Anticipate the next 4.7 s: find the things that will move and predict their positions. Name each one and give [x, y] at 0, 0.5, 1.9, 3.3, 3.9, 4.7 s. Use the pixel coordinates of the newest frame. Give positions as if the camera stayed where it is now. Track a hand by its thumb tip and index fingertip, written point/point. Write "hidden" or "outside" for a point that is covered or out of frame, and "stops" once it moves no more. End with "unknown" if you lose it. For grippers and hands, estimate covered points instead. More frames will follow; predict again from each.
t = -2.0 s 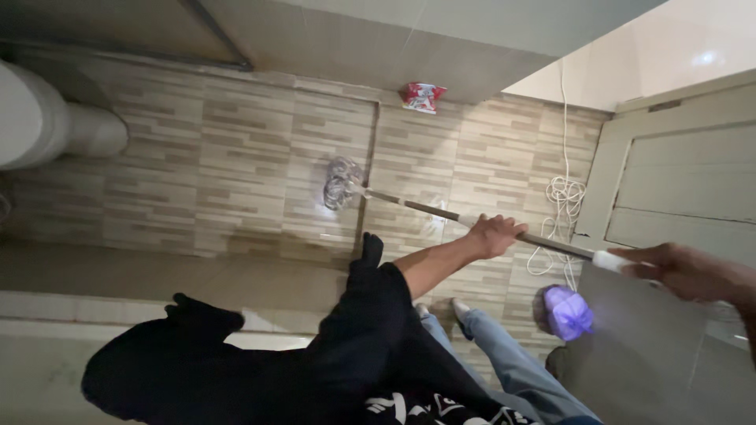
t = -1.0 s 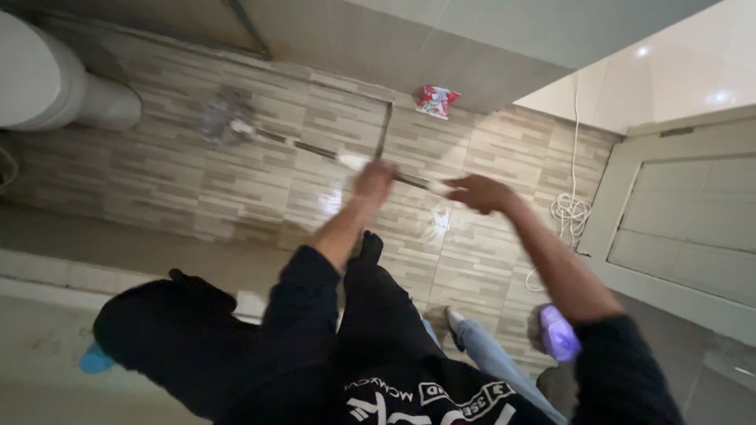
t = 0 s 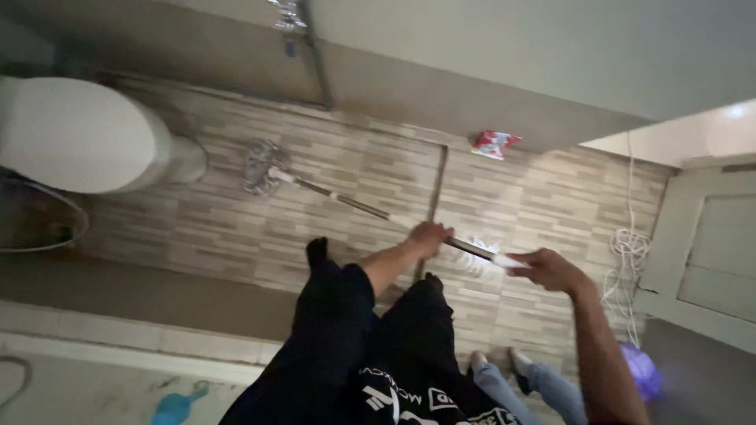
string mop with metal handle: [369, 209] [289, 147] [247, 101] [345, 131] [234, 86] [407, 172]
left hand: [435, 247]/[448, 237] [358, 178]/[373, 172] [307, 137]/[322, 136] [410, 163]/[430, 159] [297, 118]/[302, 114] [470, 217]/[485, 215]
right hand: [520, 275]/[507, 255] [421, 197]/[425, 185] [352, 155]/[351, 139] [479, 189]/[497, 186] [332, 142]/[333, 125] [555, 257]/[570, 253]

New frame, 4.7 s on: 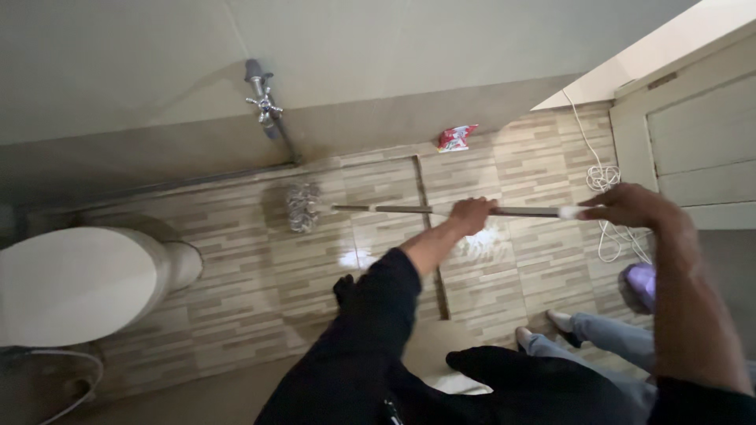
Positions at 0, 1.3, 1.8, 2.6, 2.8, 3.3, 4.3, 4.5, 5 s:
string mop with metal handle: [408, 209] [376, 206] [392, 197] [263, 197] [328, 183] [396, 186] [218, 214] [285, 207] [470, 201]
left hand: [482, 217]/[493, 209] [440, 201]/[447, 194] [450, 196]/[453, 186] [322, 198]/[329, 192] [395, 178]/[399, 176] [467, 190]/[475, 184] [277, 222]/[279, 208] [342, 207]/[359, 202] [549, 202]/[559, 193]
right hand: [583, 218]/[589, 206] [521, 196]/[524, 185] [541, 187]/[544, 178] [376, 194]/[381, 189] [458, 174]/[466, 169] [557, 185]/[564, 176] [327, 226]/[322, 212] [412, 198]/[404, 189] [671, 191]/[668, 183]

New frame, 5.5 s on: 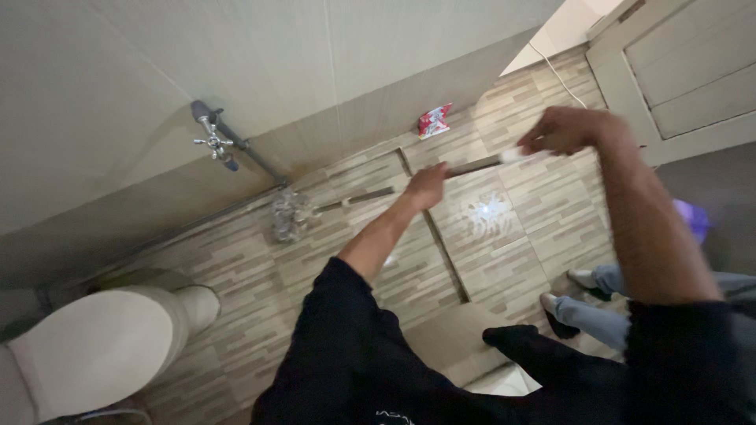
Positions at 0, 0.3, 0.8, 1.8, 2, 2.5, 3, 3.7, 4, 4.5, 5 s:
string mop with metal handle: [373, 195] [307, 221] [217, 271] [375, 212] [329, 224] [198, 269] [331, 219] [294, 226] [211, 259] [307, 229] [427, 189]
left hand: [439, 179]/[447, 170] [368, 205]/[371, 197] [289, 262]/[280, 254] [461, 213]/[464, 209] [404, 225]/[403, 217] [271, 257]/[262, 252] [415, 198]/[410, 192] [369, 211]/[368, 207] [281, 245]/[275, 237] [387, 218]/[389, 211] [527, 177]/[528, 170]
right hand: [522, 152]/[519, 147] [431, 178]/[426, 173] [330, 262]/[325, 248] [545, 207]/[544, 196] [473, 214]/[472, 206] [310, 257]/[307, 247] [475, 182]/[478, 168] [424, 200]/[427, 188] [321, 244]/[326, 234] [437, 202]/[444, 189] [616, 157]/[635, 142]

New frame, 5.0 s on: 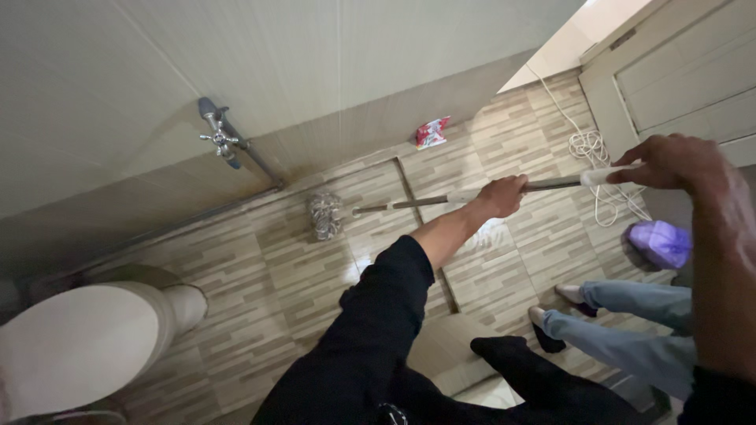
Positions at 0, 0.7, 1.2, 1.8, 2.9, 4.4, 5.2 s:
string mop with metal handle: [423, 202] [294, 241] [255, 247] [435, 202] [230, 257] [373, 220] [262, 255]
left hand: [521, 196]/[522, 189] [370, 240]/[372, 238] [333, 239]/[328, 239] [530, 200]/[526, 194] [295, 255]/[291, 252] [447, 220]/[446, 213] [334, 245]/[321, 242]
right hand: [608, 181]/[626, 167] [420, 235]/[424, 223] [378, 235]/[376, 224] [616, 189]/[621, 181] [339, 254]/[341, 245] [523, 216]/[532, 205] [384, 244]/[393, 232]

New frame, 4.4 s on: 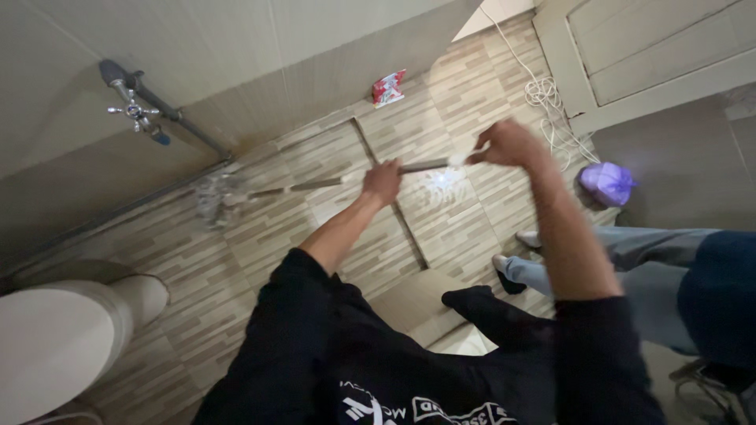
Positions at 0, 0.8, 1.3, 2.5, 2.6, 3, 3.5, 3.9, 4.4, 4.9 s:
string mop with metal handle: [319, 184] [204, 235] [369, 166] [233, 210] [276, 189] [394, 150] [304, 184] [191, 224] [262, 178] [364, 141]
left hand: [399, 176]/[397, 169] [284, 216]/[270, 214] [452, 152]/[447, 144] [311, 187]/[311, 178] [349, 174]/[354, 159] [472, 139]/[471, 129] [370, 166]/[373, 161] [259, 210]/[255, 195] [334, 152]/[330, 139] [448, 123]/[442, 117]
right hand: [469, 163]/[478, 150] [335, 208]/[344, 195] [537, 130]/[552, 109] [369, 174]/[378, 155] [421, 149]/[430, 135] [574, 113]/[592, 91] [447, 142]/[455, 127] [312, 199]/[320, 186] [392, 127]/[399, 109] [532, 90]/[550, 72]

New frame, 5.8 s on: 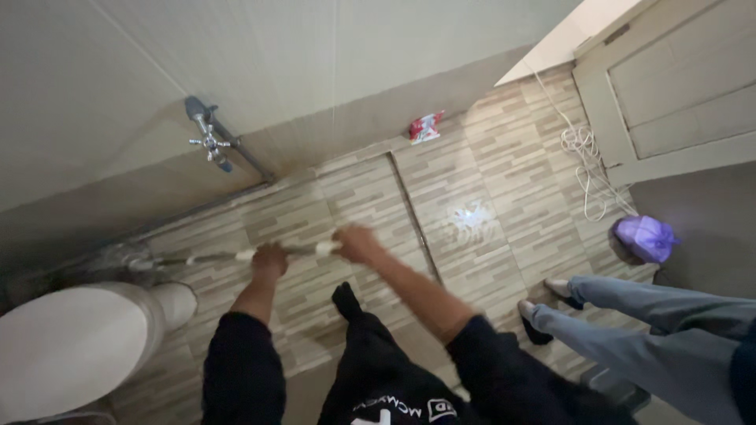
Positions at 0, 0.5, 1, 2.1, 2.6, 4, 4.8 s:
string mop with metal handle: [217, 257] [307, 228] [469, 181] [267, 243] [248, 247] [236, 265] [376, 225]
left hand: [282, 261]/[297, 251] [381, 210]/[381, 209] [550, 177]/[549, 165] [324, 239]/[332, 231] [319, 234]/[319, 223] [307, 264]/[300, 253] [441, 222]/[442, 218]
right hand: [333, 255]/[336, 242] [445, 203]/[447, 188] [658, 165]/[673, 145] [384, 231]/[389, 214] [368, 231]/[368, 220] [352, 264]/[352, 251] [522, 210]/[528, 199]

